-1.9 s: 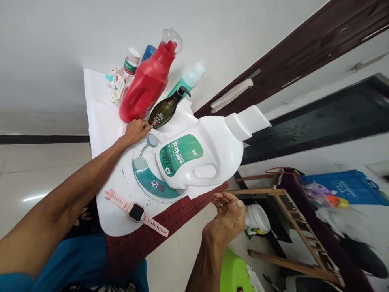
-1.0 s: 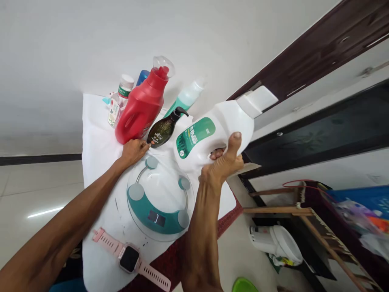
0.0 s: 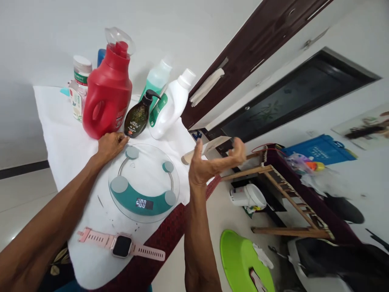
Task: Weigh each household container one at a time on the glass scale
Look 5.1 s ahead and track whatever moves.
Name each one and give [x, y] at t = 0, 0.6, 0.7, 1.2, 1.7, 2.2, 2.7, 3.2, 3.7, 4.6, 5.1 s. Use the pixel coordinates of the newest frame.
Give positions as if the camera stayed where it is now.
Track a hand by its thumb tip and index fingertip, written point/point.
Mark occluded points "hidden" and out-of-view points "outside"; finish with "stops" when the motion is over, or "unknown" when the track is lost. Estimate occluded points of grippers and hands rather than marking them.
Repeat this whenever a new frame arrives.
beige squeeze tube: [208, 148] [208, 148] [221, 153] [171, 156] [180, 152] [180, 152] [177, 128] [164, 121] [161, 119] stops
dark olive pump bottle: [139, 116] [139, 116] [139, 116] [139, 116] [139, 116] [139, 116] [139, 116] [139, 116] [139, 116] [145, 129] [164, 161]
right hand: [199, 138]/[229, 137] [198, 143]/[212, 148] [200, 144]/[215, 144] [147, 163]/[162, 147] [200, 172]/[192, 174] [156, 174]/[174, 154] [155, 134]/[170, 126] [147, 126]/[164, 118] [120, 118]/[141, 101] [149, 115]/[161, 104] [171, 148]/[180, 141]

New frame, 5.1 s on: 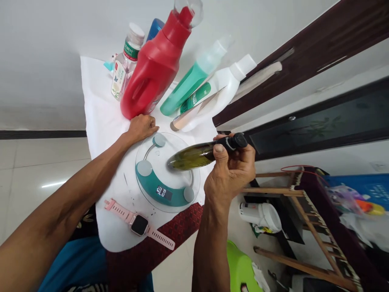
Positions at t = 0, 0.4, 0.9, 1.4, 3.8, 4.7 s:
dark olive pump bottle: [201, 154] [201, 155] [201, 155] [207, 155] [264, 172] [264, 172]
red detergent jug: [154, 69] [154, 69] [154, 69] [154, 69] [194, 50] [231, 156]
right hand: [217, 142]/[228, 136] [225, 164]/[226, 156] [210, 172]/[217, 173] [193, 153]/[220, 149] [222, 13]/[184, 72] [246, 175]/[222, 192]

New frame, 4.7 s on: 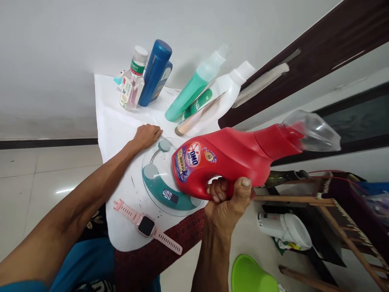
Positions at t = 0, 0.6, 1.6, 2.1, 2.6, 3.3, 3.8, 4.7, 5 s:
white detergent jug with green label: [219, 96] [219, 96] [219, 96] [219, 96] [219, 96] [219, 96] [219, 95] [269, 129] [237, 151]
red detergent jug: [234, 158] [239, 160] [235, 156] [296, 163] [266, 154] [304, 143] stops
right hand: [247, 174]/[226, 194] [235, 195]/[219, 204] [258, 178]/[230, 194] [317, 179]/[280, 188] [284, 158]/[259, 165] [226, 110]/[230, 113] [219, 102]/[217, 109] [272, 133]/[267, 149] [255, 161]/[253, 186]

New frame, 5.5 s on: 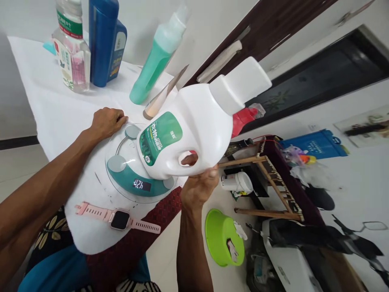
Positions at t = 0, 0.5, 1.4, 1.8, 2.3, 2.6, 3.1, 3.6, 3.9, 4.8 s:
white detergent jug with green label: [190, 130] [197, 129] [208, 134] [224, 122] [213, 113] [208, 108] [211, 105] stops
beige squeeze tube: [164, 95] [164, 95] [164, 95] [164, 95] [164, 95] [164, 95] [164, 95] [199, 92] [191, 135] [186, 140]
right hand: [215, 165]/[196, 162] [195, 171]/[185, 182] [231, 138]/[220, 163] [238, 119]/[227, 133] unknown

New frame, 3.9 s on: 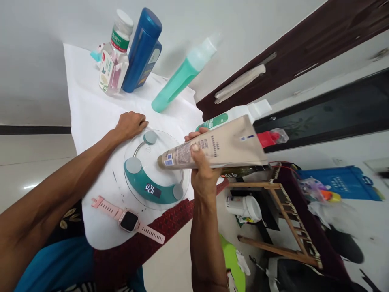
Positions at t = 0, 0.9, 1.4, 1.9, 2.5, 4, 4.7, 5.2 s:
beige squeeze tube: [214, 148] [205, 153] [205, 153] [203, 159] [223, 157] [201, 156] stops
translucent bottle of green detergent: [182, 76] [182, 76] [182, 76] [182, 76] [182, 76] [183, 76] [227, 98] [219, 143]
right hand: [194, 144]/[203, 126] [212, 186]/[199, 184] [200, 185]/[207, 167] [169, 165]/[175, 167] [208, 152]/[216, 155] [179, 58]/[175, 75] [262, 99]/[230, 130] [256, 163]/[225, 185]

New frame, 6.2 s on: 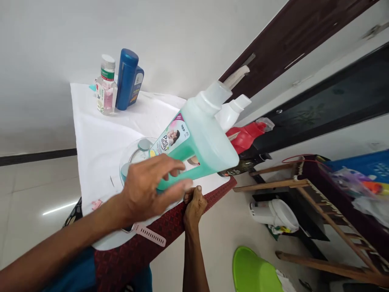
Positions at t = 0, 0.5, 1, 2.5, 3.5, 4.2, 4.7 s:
translucent bottle of green detergent: [193, 142] [195, 132] [204, 138] [219, 113] stops
blue plastic bottle: [128, 79] [128, 79] [128, 79] [128, 79] [135, 81] [175, 131] [186, 148]
left hand: [185, 170]/[185, 167] [219, 188]/[205, 175] [225, 167]/[202, 177] [215, 97]/[207, 111] [144, 65]/[136, 47] [202, 117]/[200, 98] [213, 151]/[206, 124]
right hand: [200, 185]/[186, 196] [209, 187]/[191, 196] [212, 187]/[191, 193] [211, 186]/[191, 194] [202, 182]/[189, 193] [205, 182]/[191, 192] [206, 184]/[191, 193]

